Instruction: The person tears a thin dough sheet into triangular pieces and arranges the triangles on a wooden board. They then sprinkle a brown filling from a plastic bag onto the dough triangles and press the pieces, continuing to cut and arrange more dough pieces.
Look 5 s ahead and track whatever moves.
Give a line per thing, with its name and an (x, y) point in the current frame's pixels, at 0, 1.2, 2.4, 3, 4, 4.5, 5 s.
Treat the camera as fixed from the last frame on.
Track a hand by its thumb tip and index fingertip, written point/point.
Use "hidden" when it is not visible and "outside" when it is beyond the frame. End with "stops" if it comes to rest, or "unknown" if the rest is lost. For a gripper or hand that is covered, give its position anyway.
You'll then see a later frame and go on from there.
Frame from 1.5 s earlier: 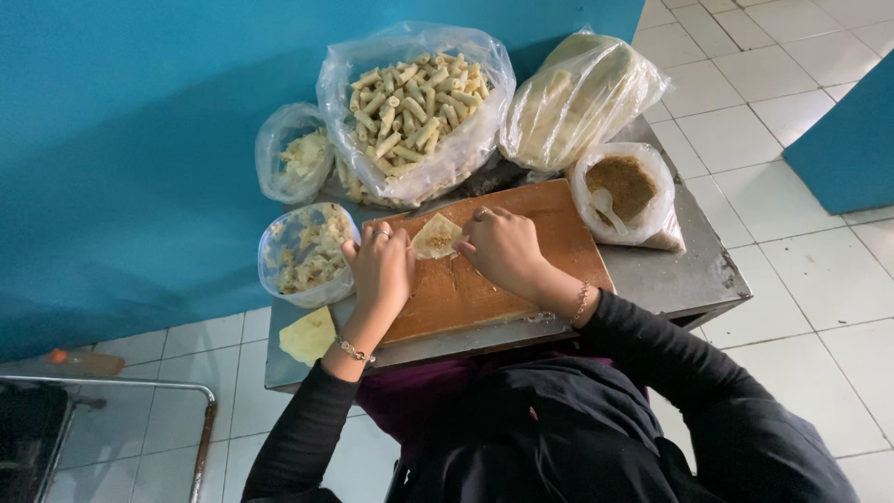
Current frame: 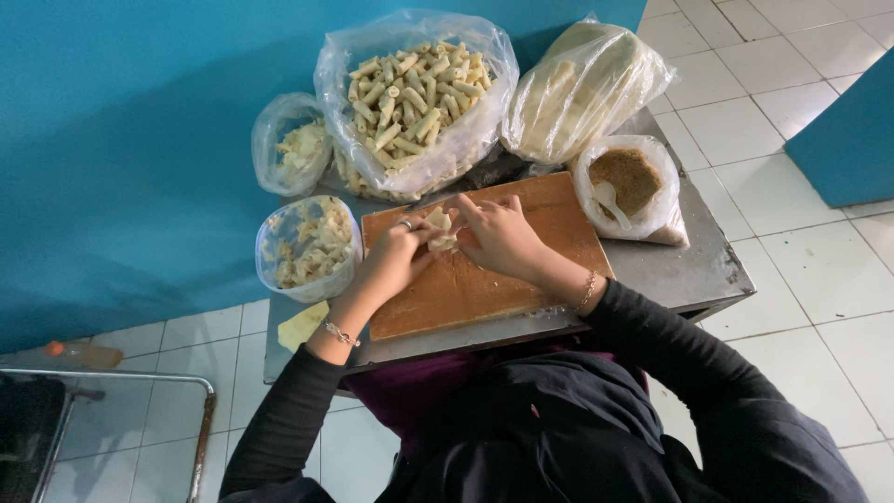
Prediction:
filled dough wrapper: (440, 232) (436, 224) (434, 211) (431, 205) hidden hidden hidden
stack of pale yellow dough wrappers: (303, 327) (303, 327) (303, 327) (303, 327) (310, 340) (302, 345) (473, 300)
left hand: (435, 254)/(443, 232) (433, 241)/(426, 233) (419, 230)/(420, 219) (421, 218)/(423, 206) (310, 361)/(285, 327) (298, 349)/(280, 329) (454, 317)/(455, 294)
right hand: (461, 241)/(455, 210) (451, 232)/(445, 228) (455, 226)/(445, 215) (454, 215)/(437, 201) (408, 212)/(397, 133) (448, 286)/(439, 251) (473, 335)/(481, 303)

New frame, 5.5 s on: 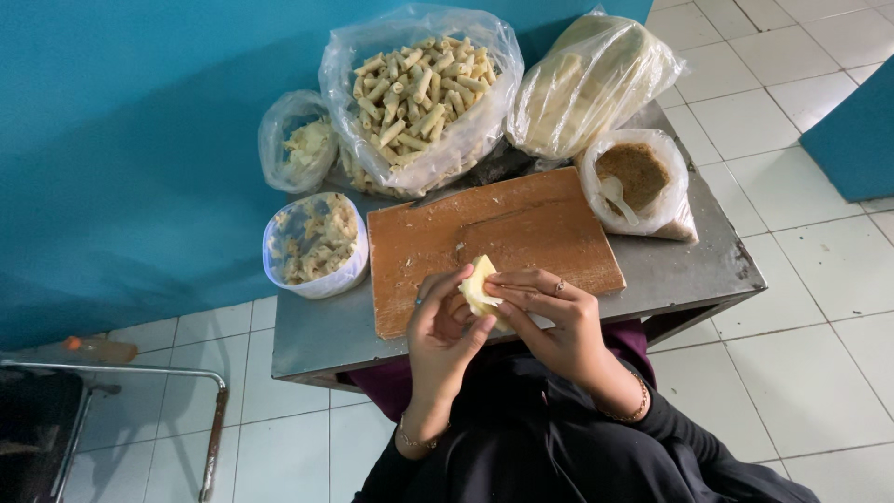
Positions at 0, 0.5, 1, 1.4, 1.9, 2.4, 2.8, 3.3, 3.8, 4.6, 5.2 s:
stack of pale yellow dough wrappers: (481, 288) (496, 307) (492, 305) (488, 296) (506, 286) (510, 291) (507, 303) (464, 302) (445, 295) (496, 309) (499, 322)
triangular dough wrapper: hidden (518, 273) (618, 223) (562, 253) (571, 261) stops
triangular dough wrapper: hidden hidden hidden hidden hidden hidden (520, 289) (602, 222) (495, 272) stops
left hand: (493, 319)/(471, 267) (478, 302)/(466, 281) (476, 300)/(464, 281) (473, 293)/(458, 274) (503, 300)/(490, 269) (514, 306)/(498, 260) (501, 307)/(490, 268) (449, 307)/(429, 279) (436, 305)/(409, 281) (511, 329)/(489, 284) (481, 318)/(465, 280)
right hand: (498, 306)/(491, 285) (539, 261)/(522, 268) (640, 222)/(627, 216) (573, 279)/(559, 265) (514, 320)/(515, 290) (527, 299)/(521, 286) (533, 279)/(531, 279) (610, 229)/(606, 218) (495, 303)/(485, 280) (517, 324)/(511, 316) (552, 278)/(538, 283)

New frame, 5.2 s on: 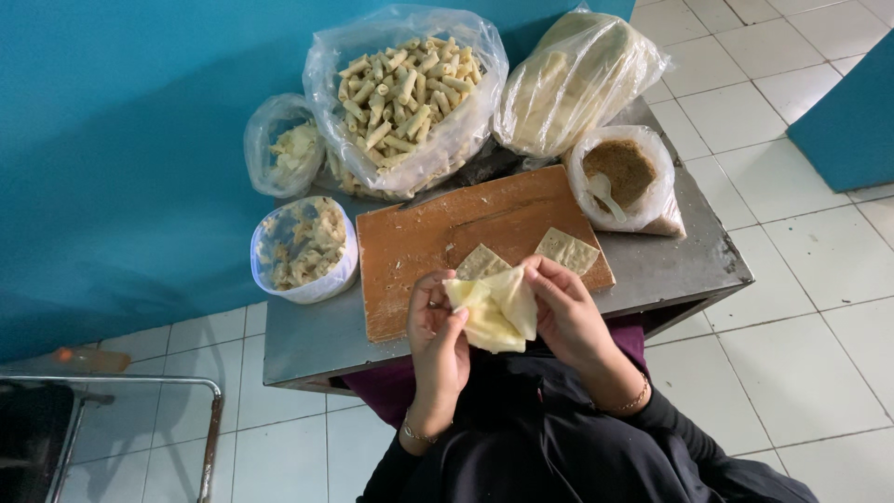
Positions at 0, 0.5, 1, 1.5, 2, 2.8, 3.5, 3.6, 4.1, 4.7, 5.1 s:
stack of pale yellow dough wrappers: (486, 316) (345, 307) (365, 295) (432, 289) (437, 293) (437, 297) (409, 307) (405, 302) (413, 294) (431, 290) (435, 289)
triangular dough wrapper: (511, 296) (464, 207) (403, 274) (370, 273) stops
triangular dough wrapper: hidden hidden hidden hidden hidden (443, 275) (543, 225) (563, 196) (492, 206) (477, 205) (477, 205)
left hand: (467, 312)/(451, 274) (325, 320)/(294, 301) (349, 306)/(314, 289) (424, 303)/(404, 283) (427, 302)/(418, 292) (417, 303)/(401, 297) (375, 309)/(358, 310) (369, 306)/(353, 306) (385, 299)/(369, 291) (428, 304)/(424, 290) (424, 303)/(409, 283)
right hand: (537, 270)/(524, 275) (479, 232)/(478, 227) (422, 314)/(414, 307) (434, 315)/(435, 287) (448, 316)/(446, 291) (476, 268)/(472, 271) (581, 203)/(563, 200) (591, 178)/(583, 177) (491, 231)/(499, 215) (450, 298)/(445, 280) (457, 286)/(451, 282)

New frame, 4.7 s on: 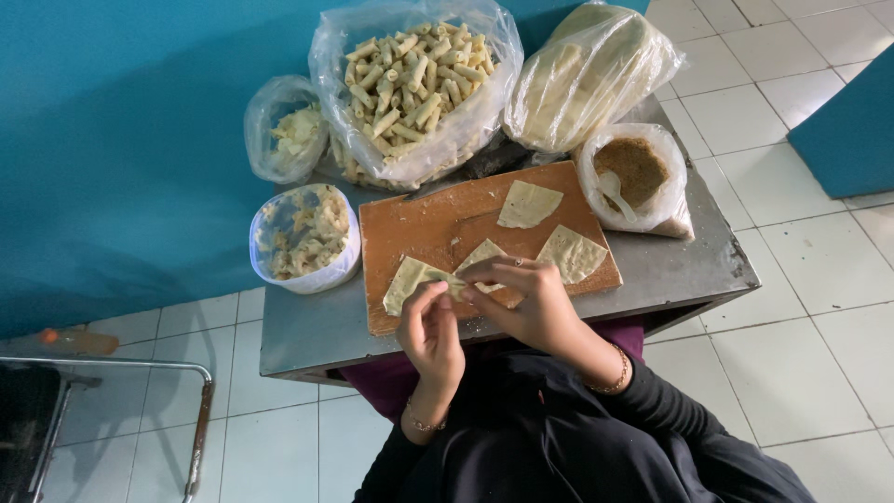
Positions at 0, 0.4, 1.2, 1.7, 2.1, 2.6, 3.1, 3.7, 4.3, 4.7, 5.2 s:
stack of pale yellow dough wrappers: (450, 286) (453, 286) (422, 289) (353, 306) (332, 322) (335, 328) (325, 329) stops
triangular dough wrapper: hidden (465, 283) (513, 234) (440, 219) stops
left hand: (444, 301)/(441, 287) (441, 300)/(427, 279) (395, 302)/(371, 289) (334, 305)/(327, 285) (294, 318)/(305, 314) (324, 317)/(314, 307) (307, 291)/(302, 288) (422, 335)/(421, 305) (419, 336)/(415, 302) (420, 335)/(415, 305) (417, 337)/(406, 317)
right hand: (471, 296)/(467, 277) (477, 283)/(471, 279) (539, 215)/(523, 216) (426, 226)/(432, 229) (461, 198)/(453, 183) (345, 249)/(330, 234) (319, 249)/(297, 226) (451, 280)/(411, 258) (435, 297)/(398, 271) (439, 293)/(404, 275) (413, 336)/(397, 296)

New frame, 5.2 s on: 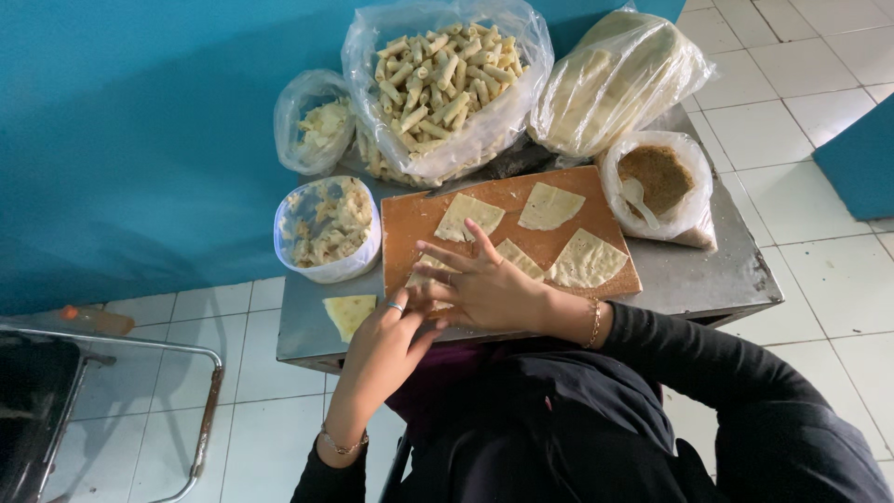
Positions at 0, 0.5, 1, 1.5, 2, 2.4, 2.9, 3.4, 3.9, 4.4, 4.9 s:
left hand: (439, 329)/(429, 309) (451, 307)/(441, 287) (517, 299)/(510, 273) (511, 297)/(508, 276) (511, 296)/(508, 276) (569, 315)/(569, 280) (589, 305)/(587, 268) (587, 301)/(587, 268) (587, 300)/(586, 267) (569, 279)/(567, 256) (554, 248)/(547, 218)
right hand: (435, 328)/(421, 288) (513, 267)/(500, 235) (541, 271)/(525, 243) (517, 294)/(503, 254) (555, 272)/(538, 233) (611, 267)/(589, 221) (621, 259)/(601, 224) (599, 276)/(583, 227) (599, 274)/(583, 227) (561, 199)/(539, 176) (550, 203)/(535, 177)

